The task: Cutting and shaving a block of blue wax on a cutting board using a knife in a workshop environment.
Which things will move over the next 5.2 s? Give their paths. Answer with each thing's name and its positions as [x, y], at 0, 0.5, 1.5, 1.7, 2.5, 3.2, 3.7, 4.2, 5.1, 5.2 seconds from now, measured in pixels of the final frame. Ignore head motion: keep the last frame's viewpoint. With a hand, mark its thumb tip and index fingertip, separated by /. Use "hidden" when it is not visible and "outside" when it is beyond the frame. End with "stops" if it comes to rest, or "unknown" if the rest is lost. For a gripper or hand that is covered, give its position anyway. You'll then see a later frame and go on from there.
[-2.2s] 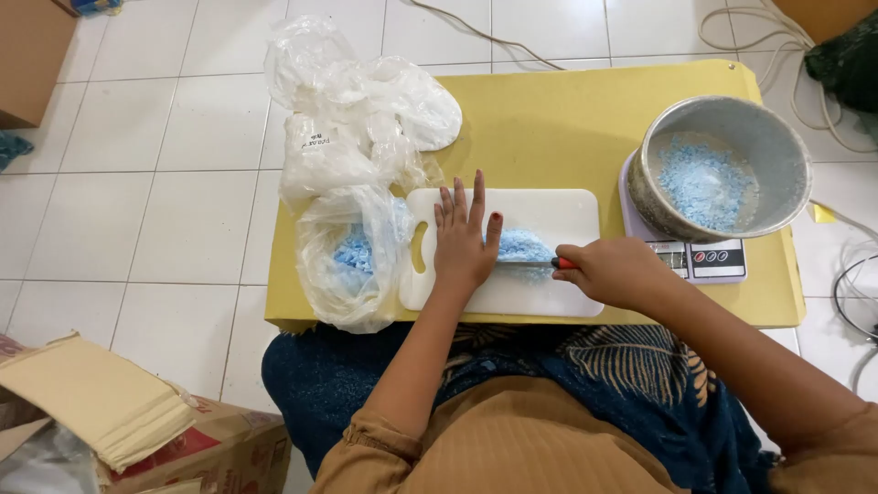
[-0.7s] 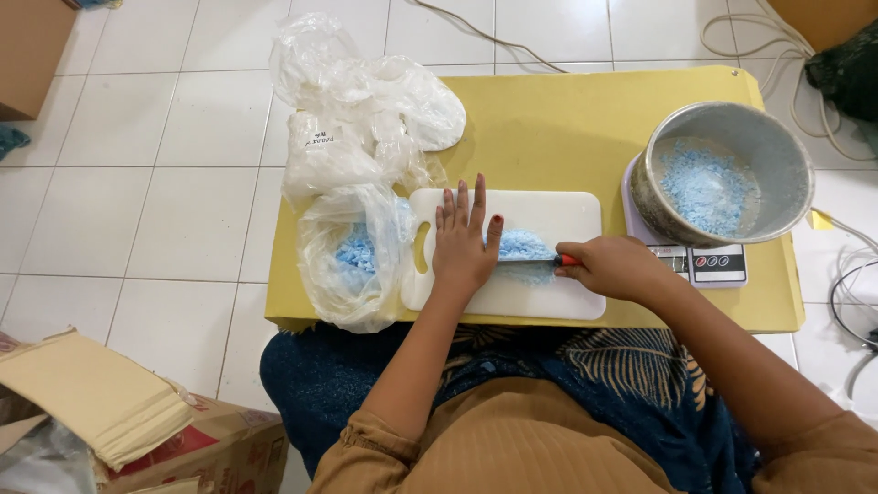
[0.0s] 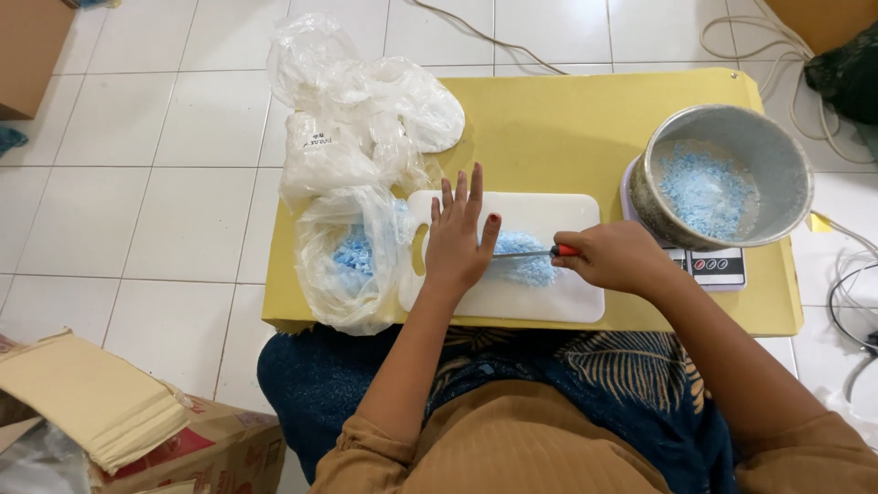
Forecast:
right hand: [560, 261]/[547, 239] [553, 262]/[542, 242] [552, 268]/[545, 249] [552, 264]/[545, 243] [555, 263]/[548, 244] [556, 257]/[545, 237] [558, 254]/[547, 235] [555, 262]/[551, 246] [550, 219]/[576, 252] [552, 224]/[574, 251]

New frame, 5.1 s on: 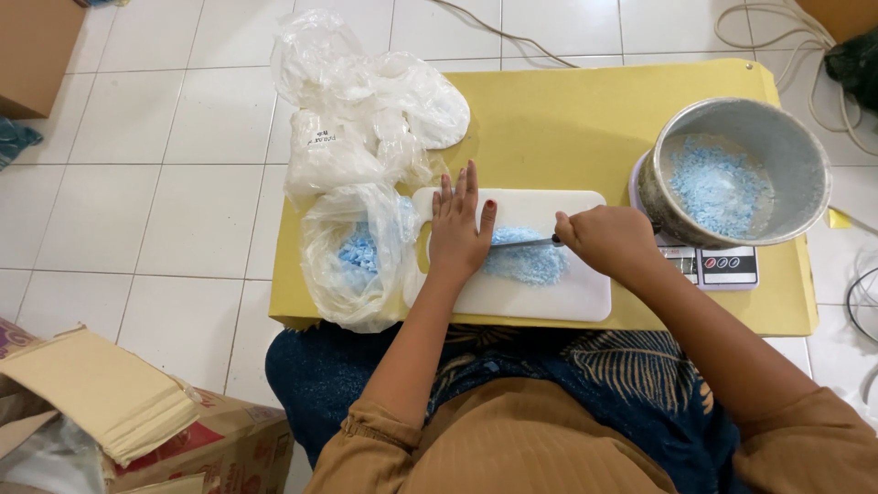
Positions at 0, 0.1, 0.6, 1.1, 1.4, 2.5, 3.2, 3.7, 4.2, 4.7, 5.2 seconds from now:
right hand: [556, 216]/[582, 250] [559, 221]/[581, 249] [560, 215]/[582, 245] [555, 221]/[577, 252] [561, 222]/[576, 248] [561, 219]/[579, 247] [561, 232]/[578, 257] [557, 239]/[574, 272] [559, 232]/[579, 265] [560, 228]/[577, 264] [559, 236]/[578, 268]

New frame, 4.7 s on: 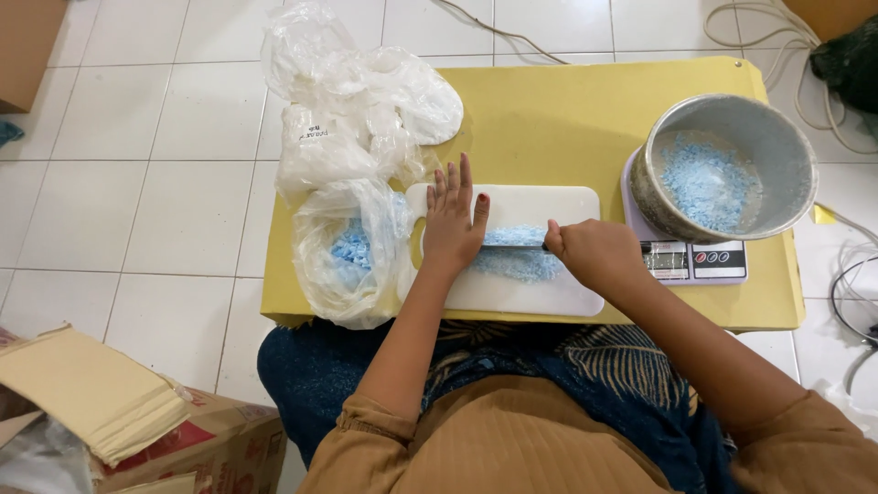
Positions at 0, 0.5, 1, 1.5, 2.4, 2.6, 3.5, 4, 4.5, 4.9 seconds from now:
red-handled kitchen knife: [530, 247] [531, 251] [529, 248] [529, 248] [516, 281] [530, 271] [573, 237] [564, 254] [561, 280] [603, 228]
left hand: [489, 195]/[465, 156] [489, 195]/[464, 155] [485, 192]/[462, 154] [421, 185]/[435, 147] [408, 254]/[408, 249] [402, 261]/[399, 242] [418, 244]/[398, 235] [407, 237]/[415, 231] [403, 234]/[405, 224] [395, 232]/[399, 222]
right hand: [553, 223]/[570, 260] [552, 231]/[571, 263] [552, 227]/[570, 257] [545, 225]/[569, 266] [539, 293]/[546, 319] [562, 287]/[565, 314] [583, 260]/[591, 285] [587, 284]/[596, 282] [594, 302]/[613, 301] [631, 256]/[660, 271]

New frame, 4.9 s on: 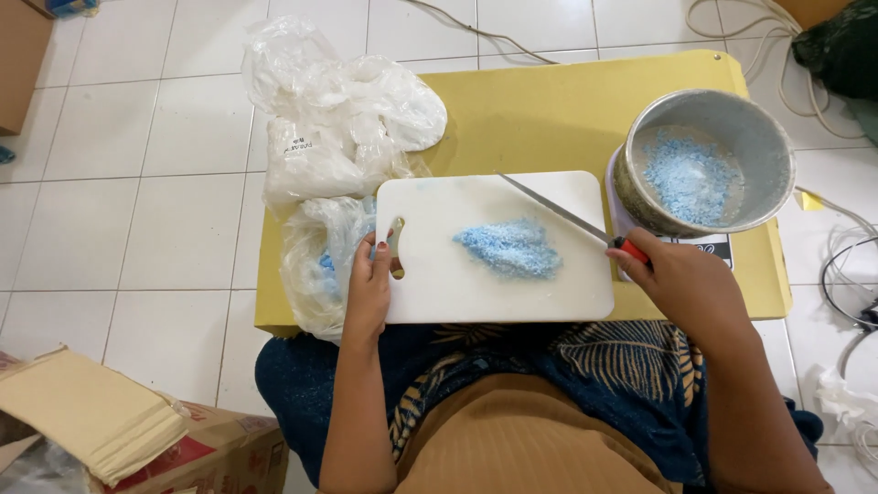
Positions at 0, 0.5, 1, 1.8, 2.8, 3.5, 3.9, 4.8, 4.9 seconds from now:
red-handled kitchen knife: [587, 228] [596, 237] [673, 269] [699, 251] [690, 198] [674, 250] [719, 250] [614, 195] [578, 194]
white plastic cutting board: [494, 248] [498, 238] [548, 193] [565, 168] stops
pile of blue wax shavings: [512, 247] [520, 237] [585, 185] [627, 152] [598, 164] [600, 161] [597, 160] [644, 150] [645, 149]
left hand: [382, 242]/[387, 231] [380, 235]/[390, 225] [416, 190]/[423, 179] [451, 153]/[450, 138] [460, 159]/[458, 145] stops
right hand: [615, 255]/[645, 268] [626, 268]/[649, 283] [732, 313]/[729, 285] [759, 291]/[753, 271] [727, 230]/[719, 230] [724, 284]/[715, 264] [773, 285]/[768, 270] [658, 245]/[647, 188] [619, 240]/[609, 180]

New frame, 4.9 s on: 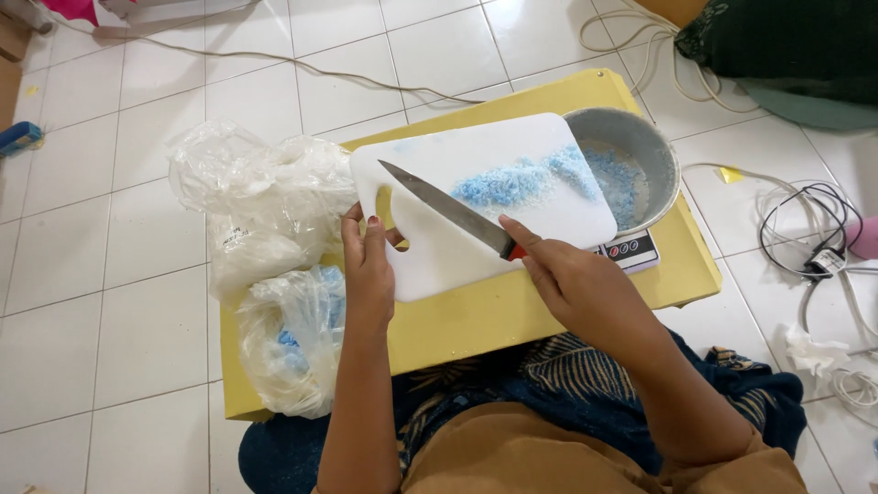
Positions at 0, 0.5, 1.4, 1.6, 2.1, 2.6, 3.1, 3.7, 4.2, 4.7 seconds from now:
red-handled kitchen knife: [483, 231] [533, 224] [590, 233] [577, 215] [511, 199] [560, 209] [580, 188] [561, 189] [548, 184] [570, 197]
pile of blue wax shavings: [521, 182] [536, 179] [541, 172] [542, 175] [544, 174] [567, 171] hidden hidden hidden hidden
right hand: [529, 264]/[506, 212] [578, 264]/[560, 221] [639, 267]/[614, 225] [623, 263]/[605, 209] [548, 248]/[535, 205] [596, 262]/[584, 212] [610, 245]/[605, 191] [594, 234]/[582, 193] [583, 232]/[572, 191] [603, 254]/[596, 200]

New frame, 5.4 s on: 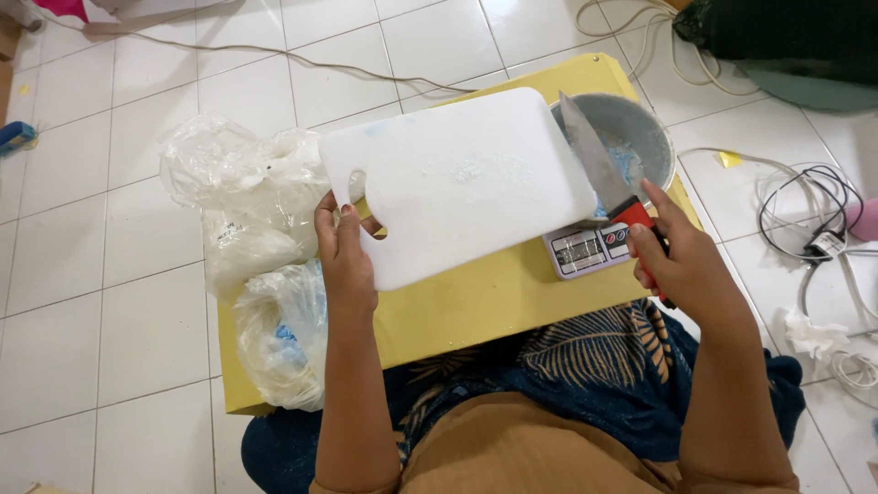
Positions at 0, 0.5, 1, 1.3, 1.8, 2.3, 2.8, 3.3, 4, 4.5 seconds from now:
red-handled kitchen knife: [610, 185] [646, 128] [625, 140] [603, 160] [576, 202] [620, 189] [620, 191] [617, 175] [510, 260] [506, 275]
white plastic cutting board: [456, 188] [461, 188] [455, 191] [459, 191] [457, 180] [455, 178] [449, 178] [430, 198] [403, 282] [430, 268]
left hand: [345, 210]/[341, 188] [348, 208]/[347, 187] [347, 209]/[344, 188] [350, 208]/[349, 187] [343, 194]/[344, 175] [343, 195]/[337, 175] [332, 204]/[326, 185] [303, 242]/[301, 225] [294, 325]/[297, 304] [331, 293]/[331, 278]
right hand: [637, 229]/[647, 180] [651, 170]/[657, 160] [631, 187]/[634, 181] [616, 216]/[608, 192] [608, 245]/[598, 230] [640, 236]/[640, 222] [645, 239]/[644, 226] [621, 236]/[619, 210] [531, 304]/[529, 277] [531, 314]/[530, 287]

